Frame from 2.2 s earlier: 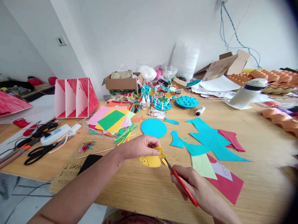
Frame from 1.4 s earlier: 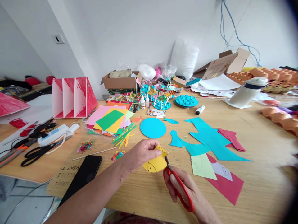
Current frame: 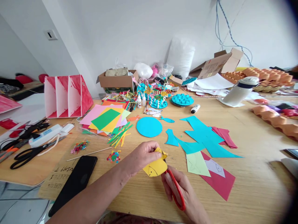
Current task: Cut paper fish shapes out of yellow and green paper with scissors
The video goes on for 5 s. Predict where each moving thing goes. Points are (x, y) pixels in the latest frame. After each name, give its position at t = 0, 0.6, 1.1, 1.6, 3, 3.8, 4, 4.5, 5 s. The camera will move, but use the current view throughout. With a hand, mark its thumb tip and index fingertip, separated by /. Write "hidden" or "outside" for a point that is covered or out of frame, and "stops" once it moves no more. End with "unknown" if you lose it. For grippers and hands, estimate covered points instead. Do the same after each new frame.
yellow paper fish cutout: (156, 166) (157, 166) (157, 167) (157, 167) (151, 168) (145, 169) (149, 172) (160, 148) (148, 141)
red-handled scissors: (172, 180) (172, 181) (172, 181) (172, 181) (170, 183) (182, 167) (174, 154) (188, 147) (177, 147)
left hand: (166, 155)/(160, 156) (166, 155)/(160, 157) (165, 154)/(160, 158) (165, 155)/(159, 159) (161, 159)/(155, 161) (148, 164)/(154, 156) (152, 169)/(155, 161) (145, 138)/(150, 139) (156, 144)/(155, 146)
right hand: (162, 171)/(167, 187) (163, 170)/(169, 188) (162, 170)/(166, 186) (163, 171)/(167, 187) (161, 176)/(167, 193) (167, 168)/(171, 172) (160, 161)/(163, 158) (169, 147)/(175, 146) (162, 145)/(167, 146)

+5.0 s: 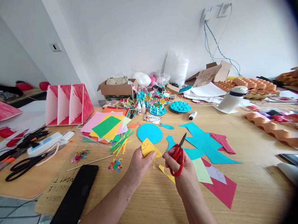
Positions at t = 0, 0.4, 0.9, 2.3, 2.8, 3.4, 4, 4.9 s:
yellow paper fish cutout: (150, 149) (150, 149) (144, 147) (150, 147) (148, 147) (143, 145) (145, 146) (146, 146)
red-handled scissors: (178, 154) (174, 155) (166, 175) (178, 160) (173, 151) (160, 174) stops
left hand: (158, 152)/(157, 153) (158, 154)/(158, 156) (154, 149)/(153, 150) (159, 151)/(158, 153) (159, 151)/(159, 156) (154, 146)/(153, 146) (157, 147)/(156, 150) (157, 148)/(158, 149)
right hand: (164, 152)/(169, 154) (158, 155)/(164, 155) (160, 167)/(160, 179) (164, 158)/(166, 159) (159, 150)/(163, 150) (153, 166)/(153, 181) stops

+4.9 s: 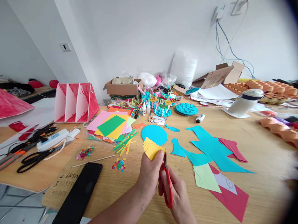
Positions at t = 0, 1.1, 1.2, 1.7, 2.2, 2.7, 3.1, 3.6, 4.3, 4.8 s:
yellow paper fish cutout: (152, 148) (153, 149) (153, 149) (153, 149) (154, 146) (155, 145) (155, 146) (157, 147) (158, 148) (159, 148)
red-handled scissors: (167, 177) (167, 177) (167, 177) (169, 180) (170, 182) (169, 183) (169, 184) (170, 184) stops
left hand: (163, 151)/(164, 151) (164, 151)/(163, 155) (164, 151)/(163, 155) (164, 152)/(164, 152) (164, 152)/(164, 154) (164, 152)/(164, 153) (162, 155)/(163, 160) (163, 156)/(165, 157) (165, 157)/(166, 160) (165, 158)/(167, 161)
right hand: (161, 169)/(160, 185) (162, 170)/(161, 186) (162, 170)/(162, 186) (163, 172)/(165, 189) (164, 173)/(166, 190) (163, 175)/(167, 191) (163, 175)/(167, 192) (164, 175)/(167, 194) (164, 176)/(167, 192) (165, 178)/(168, 194)

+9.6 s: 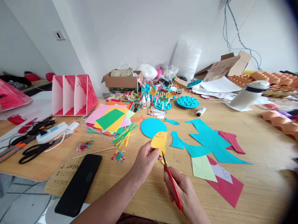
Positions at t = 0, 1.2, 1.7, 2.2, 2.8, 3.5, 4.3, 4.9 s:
yellow paper fish cutout: (159, 142) (162, 144) (162, 144) (161, 145) (162, 145) (161, 147) (158, 149) (158, 148)
left hand: (161, 150)/(163, 151) (163, 152)/(166, 153) (163, 152)/(166, 154) (162, 150)/(165, 151) (164, 151)/(165, 152) (161, 151)/(163, 154) (162, 150)/(164, 148) (163, 147)/(160, 144)
right hand: (162, 171)/(169, 186) (163, 172)/(170, 188) (164, 172)/(170, 188) (164, 173)/(170, 188) (164, 174)/(172, 189) (164, 175)/(171, 190) (163, 176)/(173, 190) (167, 172)/(169, 186)

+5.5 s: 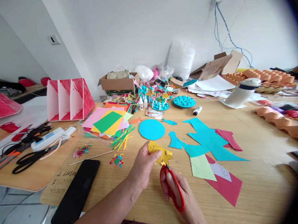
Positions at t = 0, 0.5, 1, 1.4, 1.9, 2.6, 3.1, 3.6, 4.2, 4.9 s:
left hand: (164, 151)/(160, 149) (164, 154)/(159, 155) (165, 155)/(160, 157) (164, 155)/(160, 157) (165, 156)/(160, 158) (165, 156)/(161, 157) (165, 156)/(159, 157) (165, 156)/(162, 157) (165, 157)/(161, 158) (166, 158)/(162, 160)
right hand: (164, 170)/(166, 186) (164, 172)/(164, 187) (164, 172)/(166, 188) (165, 173)/(165, 188) (165, 173)/(167, 189) stops

